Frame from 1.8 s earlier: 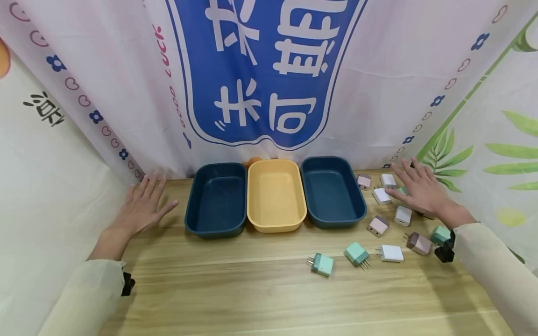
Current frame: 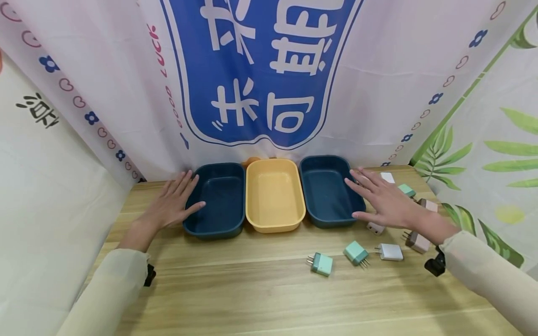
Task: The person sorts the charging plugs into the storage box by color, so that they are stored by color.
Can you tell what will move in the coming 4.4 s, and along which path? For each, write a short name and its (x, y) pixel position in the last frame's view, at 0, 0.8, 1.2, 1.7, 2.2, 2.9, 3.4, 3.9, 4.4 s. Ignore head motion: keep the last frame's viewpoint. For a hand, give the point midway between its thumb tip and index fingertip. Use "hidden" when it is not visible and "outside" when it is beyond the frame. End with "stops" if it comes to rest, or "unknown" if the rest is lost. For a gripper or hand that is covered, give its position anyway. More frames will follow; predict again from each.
right hand: (342, 197) (327, 216) (321, 226) (315, 245) (313, 261) (311, 267) stops

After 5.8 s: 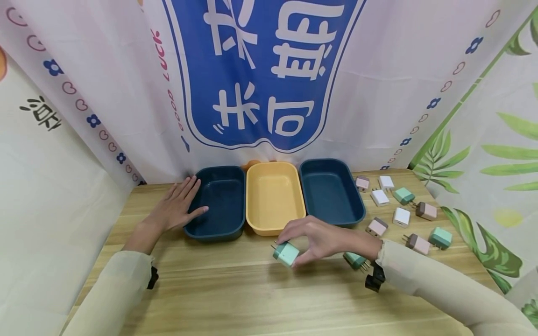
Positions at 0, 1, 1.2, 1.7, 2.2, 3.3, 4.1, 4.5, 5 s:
mint green charging plug: (286, 253) (260, 229) (255, 223) (246, 206) (238, 197) (232, 186) (232, 194) (233, 200) (233, 200)
right hand: (277, 256) (250, 231) (246, 224) (238, 208) (229, 197) (223, 184) (223, 180) (225, 178) (227, 180)

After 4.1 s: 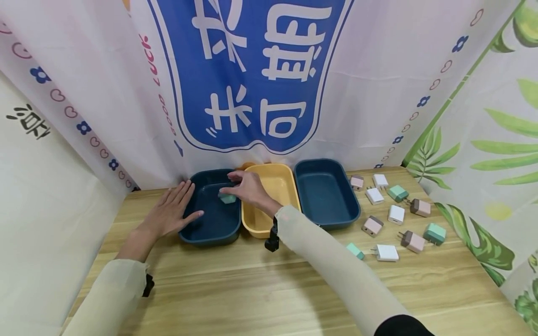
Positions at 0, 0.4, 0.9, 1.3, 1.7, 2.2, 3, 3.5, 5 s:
right hand: (217, 183) (220, 181) (221, 183) (226, 186) (233, 192) (245, 202) (271, 214) (288, 222) (332, 246)

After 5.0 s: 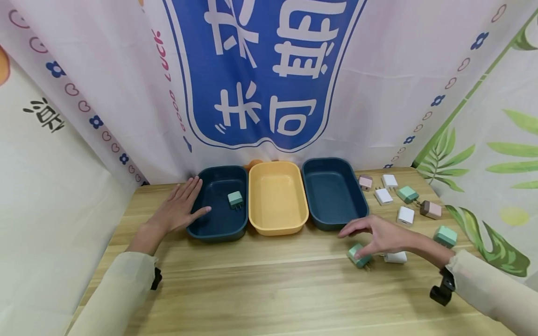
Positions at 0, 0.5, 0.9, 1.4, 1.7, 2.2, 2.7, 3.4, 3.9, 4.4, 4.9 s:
mint green charging plug: (359, 256) (358, 255) (359, 255) (360, 256) (359, 256) (356, 256) (349, 260) (336, 264) (325, 262) (312, 252) (298, 241)
right hand: (339, 246) (347, 252) (349, 254) (350, 256) (349, 256) (346, 257) (339, 261) (327, 264) (316, 263) (302, 254) (289, 242)

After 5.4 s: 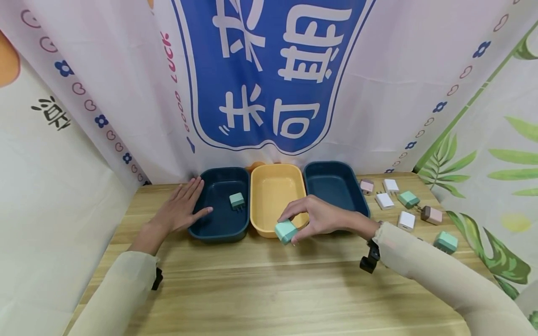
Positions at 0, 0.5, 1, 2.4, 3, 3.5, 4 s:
mint green charging plug: (286, 231) (275, 222) (265, 216) (243, 206) (239, 203) (233, 216) (233, 216)
right hand: (277, 234) (266, 224) (256, 217) (234, 205) (230, 204) (233, 201) (239, 201)

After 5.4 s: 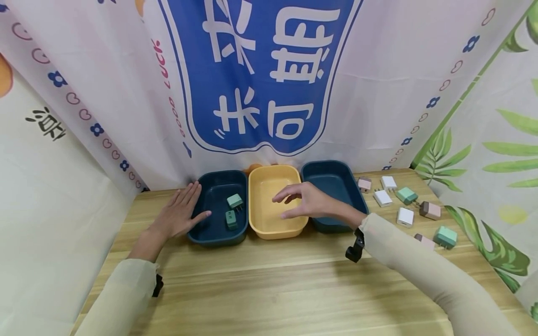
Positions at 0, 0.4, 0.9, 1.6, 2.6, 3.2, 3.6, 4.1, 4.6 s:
right hand: (271, 209) (282, 215) (298, 216) (319, 218) (349, 215) (369, 216) (383, 216) (397, 220) (413, 223)

